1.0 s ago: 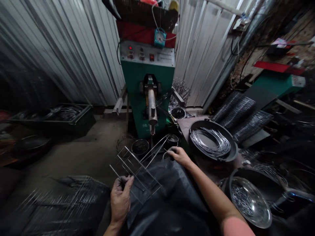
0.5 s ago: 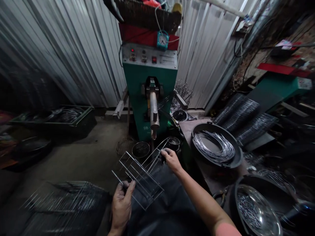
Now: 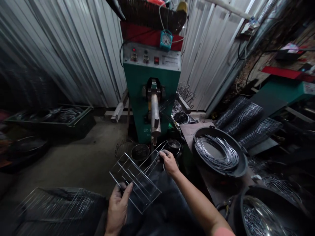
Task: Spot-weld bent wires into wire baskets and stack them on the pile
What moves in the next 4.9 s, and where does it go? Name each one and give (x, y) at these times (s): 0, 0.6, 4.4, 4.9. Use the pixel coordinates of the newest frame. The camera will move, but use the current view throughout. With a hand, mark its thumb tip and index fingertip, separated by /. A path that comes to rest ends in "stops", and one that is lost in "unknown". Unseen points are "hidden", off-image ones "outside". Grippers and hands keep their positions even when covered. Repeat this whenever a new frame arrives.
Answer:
wire basket frame: hidden hidden (18, 224) (141, 200)
left hand: (131, 185)/(126, 188) (131, 174)/(127, 177) outside (130, 184)/(129, 171)
right hand: (159, 151)/(159, 156) (158, 146)/(158, 150) unknown

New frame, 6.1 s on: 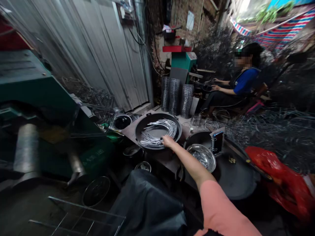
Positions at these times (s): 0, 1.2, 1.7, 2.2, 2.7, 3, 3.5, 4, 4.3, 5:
wire basket frame: hidden hidden hidden hidden (48, 223) (57, 216) (60, 209) (62, 208) (61, 209) (73, 206)
curved handle wires: hidden (152, 136) (155, 117) (124, 128) (89, 175) (93, 172) (93, 167) (93, 164) (94, 164) (96, 162)
right hand: (161, 142)/(161, 139) (153, 137)/(153, 136) (158, 112)/(160, 114) (140, 126)/(136, 126) (105, 163)/(106, 163) (104, 161)/(106, 162) (105, 157)/(107, 158) (106, 155)/(107, 155) (106, 154)/(107, 155) (124, 148)/(117, 148)

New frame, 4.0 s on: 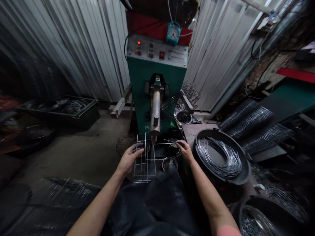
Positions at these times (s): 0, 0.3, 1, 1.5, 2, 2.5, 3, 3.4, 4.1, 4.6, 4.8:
wire basket frame: (145, 159) (144, 159) (145, 160) (144, 157) (146, 154) (145, 152) (146, 153) (147, 153) (137, 163) (129, 222) (141, 217)
curved handle wires: (165, 143) (165, 142) (169, 144) (168, 148) (162, 144) (160, 143) (161, 144) (162, 145) (158, 153) (168, 140) (178, 148)
left hand: (144, 149)/(144, 144) (144, 148)/(143, 144) (144, 149)/(144, 144) (142, 148)/(140, 143) (143, 149)/(141, 144) (143, 146)/(140, 143) (144, 143)/(142, 140) (145, 143)/(143, 140) (133, 159)/(133, 152) (119, 198)/(123, 193) (125, 194)/(134, 194)
right hand: (176, 144)/(175, 144) (176, 143)/(175, 144) (186, 147)/(181, 143) (180, 156)/(178, 155) (164, 146)/(164, 145) (165, 143)/(164, 144) (165, 140)/(164, 141) (165, 140)/(165, 141) (161, 158)/(161, 155) (173, 223)/(166, 211) (172, 233)/(165, 229)

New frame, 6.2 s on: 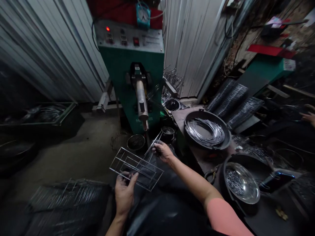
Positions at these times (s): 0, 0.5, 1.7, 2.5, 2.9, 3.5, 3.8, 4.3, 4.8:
wire basket frame: (136, 169) (138, 155) (144, 142) (142, 139) (141, 138) (141, 139) (142, 138) (134, 161) (140, 177)
curved handle wires: (155, 142) (159, 136) (156, 128) (156, 123) (155, 122) (156, 124) (156, 121) (153, 133) (142, 134)
left hand: (136, 174)/(129, 174) (135, 152)/(130, 153) (140, 136)/(137, 133) (138, 137)/(135, 139) (137, 135)/(134, 137) unknown
right hand: (154, 144)/(154, 142) (155, 134)/(154, 134) (155, 123)/(156, 123) (153, 122)/(153, 123) (151, 119)/(153, 123) (150, 119)/(152, 122) (150, 119)/(152, 122) (178, 135)/(180, 133) (162, 143)/(164, 141)

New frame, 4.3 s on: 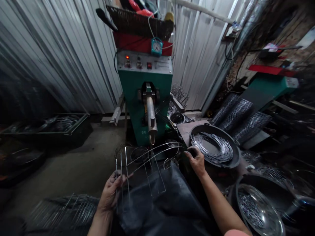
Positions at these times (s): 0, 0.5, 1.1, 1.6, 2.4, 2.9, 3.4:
wire basket frame: (140, 178) (150, 198) outside (157, 225) (158, 214) (157, 210) (157, 206)
curved handle wires: (160, 147) (153, 152) (154, 136) (152, 147) (153, 145) stops
left hand: (122, 177)/(121, 174) (114, 179)/(113, 172) (134, 152)/(135, 142) (143, 160)/(143, 150) (143, 151)/(148, 146) (142, 150)/(147, 145) (145, 148)/(149, 147)
right hand: (185, 151)/(186, 149) (173, 161)/(173, 158) (169, 131)/(171, 142) (164, 147)/(165, 150) (164, 148)/(158, 144) (161, 146)/(157, 144) (160, 146)/(158, 145)

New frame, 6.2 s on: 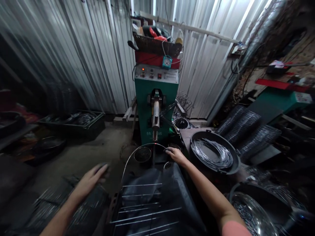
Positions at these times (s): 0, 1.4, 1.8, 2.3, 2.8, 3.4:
wire basket frame: (143, 208) (139, 188) (139, 178) (139, 178) (142, 170) (142, 163)
curved handle wires: (147, 144) (158, 155) (158, 151) (156, 151) (156, 148) (155, 143)
small wire piece: hidden (237, 207) (232, 189) (160, 154) (159, 147) (157, 141)
left hand: (114, 169)/(113, 171) (130, 190)/(127, 193) (135, 180)/(132, 184) (135, 182)/(132, 187) (138, 173)/(134, 180) (139, 163)/(137, 168)
right hand: (165, 151)/(163, 152) (234, 208)/(232, 210) (230, 189)/(226, 188) (159, 153)/(162, 159) (159, 145)/(160, 152) (158, 140)/(159, 146)

